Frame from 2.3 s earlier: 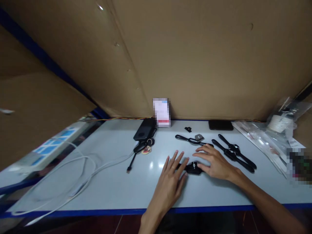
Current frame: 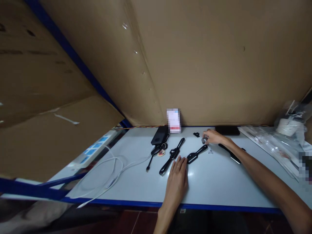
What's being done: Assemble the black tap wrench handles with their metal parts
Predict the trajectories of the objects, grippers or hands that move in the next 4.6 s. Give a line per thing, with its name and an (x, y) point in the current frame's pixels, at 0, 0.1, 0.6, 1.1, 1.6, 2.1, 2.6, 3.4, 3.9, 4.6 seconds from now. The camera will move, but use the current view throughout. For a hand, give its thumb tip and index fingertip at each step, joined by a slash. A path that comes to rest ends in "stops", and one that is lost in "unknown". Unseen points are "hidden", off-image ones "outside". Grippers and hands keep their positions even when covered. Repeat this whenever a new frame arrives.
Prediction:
black tap wrench handle: (192, 157) (192, 157) (192, 160) (200, 174) (200, 173) (200, 172) (200, 172) (200, 172) (201, 171) (197, 172)
square metal blade plate: (204, 140) (205, 141) (215, 138) (200, 164) (199, 167) (200, 168) (200, 169) (200, 168) (200, 169) hidden
small black clamp cap: (196, 135) (196, 135) (196, 135) (196, 135) (196, 135) (196, 135) (196, 135) (196, 135) (197, 145) (197, 167)
left hand: (184, 169)/(189, 159) (184, 169)/(189, 159) (189, 168)/(187, 157) (195, 174)/(196, 169) (195, 175)/(195, 169) (195, 174)/(195, 168) (196, 174)/(196, 169) (197, 174)/(196, 166) (198, 177)/(196, 165) (197, 177)/(195, 165)
right hand: (206, 144)/(203, 139) (207, 145)/(205, 139) (216, 137)/(213, 133) (199, 164)/(197, 160) (200, 166)/(199, 165) (200, 165)/(199, 167) (200, 166)/(199, 167) (205, 145)/(203, 146) unknown

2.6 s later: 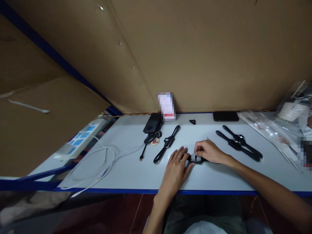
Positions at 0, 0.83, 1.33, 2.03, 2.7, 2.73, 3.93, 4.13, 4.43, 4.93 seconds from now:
small black clamp cap: (193, 122) (193, 122) (193, 133) (192, 155) (197, 157) (197, 157) hidden hidden hidden hidden
left hand: (192, 162)/(192, 156) (193, 162)/(192, 154) (194, 165)/(192, 153) (193, 164)/(191, 153) (193, 164)/(191, 153) (193, 164)/(191, 153) (188, 159)/(191, 153) stops
right hand: (197, 153)/(195, 155) (202, 132)/(199, 133) unknown

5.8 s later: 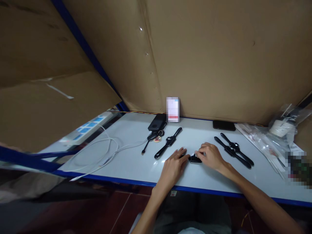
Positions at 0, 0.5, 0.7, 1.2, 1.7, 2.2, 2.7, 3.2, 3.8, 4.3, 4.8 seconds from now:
left hand: (185, 159)/(192, 156) (184, 158)/(191, 156) (184, 158)/(191, 156) (184, 159)/(190, 156) (184, 159)/(190, 156) (184, 159)/(190, 156) (186, 159)/(191, 155) (178, 163)/(193, 152) (179, 162)/(192, 154) (182, 160)/(191, 156) (184, 162)/(191, 154)
right hand: (196, 151)/(199, 159) (195, 151)/(198, 157) (194, 153)/(196, 159) (195, 152)/(197, 158) (195, 152)/(196, 158) (193, 153)/(195, 160) (201, 160)/(196, 154) (204, 160)/(197, 157) (205, 159)/(198, 159) (203, 160)/(195, 159) (205, 161)/(191, 154)

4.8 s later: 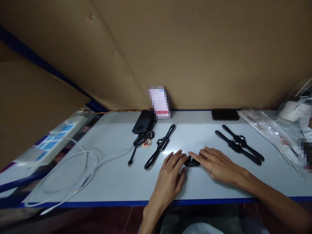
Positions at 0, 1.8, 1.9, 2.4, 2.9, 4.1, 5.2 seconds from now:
black tap wrench handle: (163, 144) (163, 144) (163, 144) (177, 137) (200, 132) (183, 119) (183, 119)
black tap wrench handle: (192, 162) (204, 142) (204, 142) (204, 142) (214, 136) (183, 126) (183, 126)
black tap wrench handle: (235, 147) (235, 147) (235, 147) (231, 148) (225, 152) (187, 135) (186, 138)
black tap wrench handle: (240, 140) (240, 140) (240, 140) (240, 140) (234, 149) (212, 144) (208, 147)
left hand: (182, 167)/(190, 157) (144, 187)/(155, 171) (154, 173)/(160, 157) (190, 152)/(187, 136) (224, 149)/(217, 132) (198, 143)/(208, 134) (199, 151)/(208, 142)
right hand: (208, 162)/(190, 156) (256, 146)/(255, 136) (254, 152)/(253, 140) (248, 159)/(240, 150) (239, 169)/(237, 153) (225, 147)/(220, 145) (208, 144)/(211, 145)

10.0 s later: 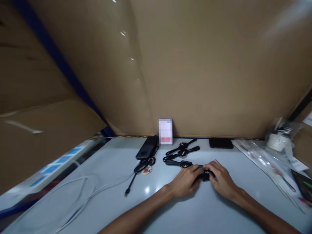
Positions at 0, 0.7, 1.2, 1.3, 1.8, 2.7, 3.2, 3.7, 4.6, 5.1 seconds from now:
left hand: (198, 181)/(206, 171) (197, 179)/(206, 171) (197, 179)/(206, 171) (197, 179)/(206, 172) (197, 179)/(205, 171) (199, 180)/(202, 177) stops

